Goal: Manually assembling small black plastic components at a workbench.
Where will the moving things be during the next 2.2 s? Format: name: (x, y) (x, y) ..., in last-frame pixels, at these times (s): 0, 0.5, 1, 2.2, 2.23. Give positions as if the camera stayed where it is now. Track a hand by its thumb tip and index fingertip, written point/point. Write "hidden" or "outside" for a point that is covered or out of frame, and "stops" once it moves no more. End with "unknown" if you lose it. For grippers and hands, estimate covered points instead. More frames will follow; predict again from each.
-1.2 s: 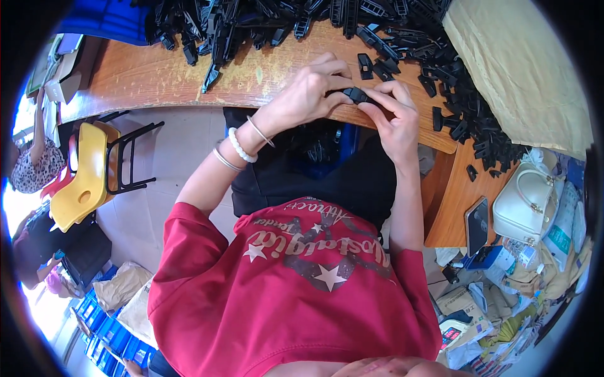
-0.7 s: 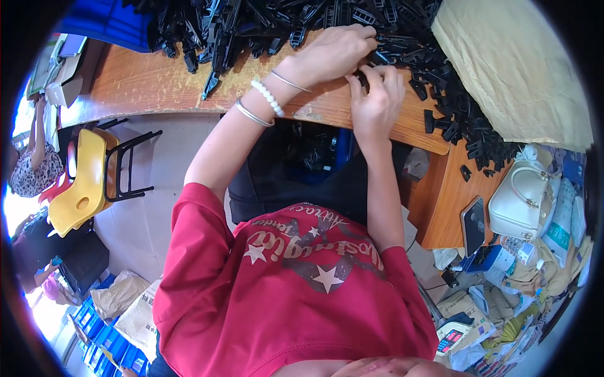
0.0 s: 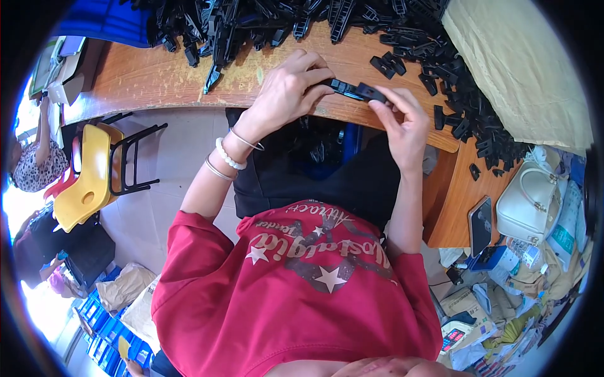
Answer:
long black plastic piece: (343, 89) (339, 113) hidden hidden hidden
small black plastic cap: (371, 93) (360, 113) hidden hidden hidden
long black plastic piece: (342, 21) (342, 21) (344, 66) (345, 84) (344, 83)
small black plastic cap: (382, 67) (382, 67) (386, 65) (366, 94) (365, 94)
left hand: (326, 90)/(330, 76) (347, 103)/(335, 82) (337, 63)/(328, 60) (332, 93)/(339, 80) (333, 94)/(340, 81)
right hand: (371, 105)/(377, 90) (357, 120)/(357, 106) (379, 80)/(388, 68) (368, 106)/(371, 88) (364, 106)/(367, 88)

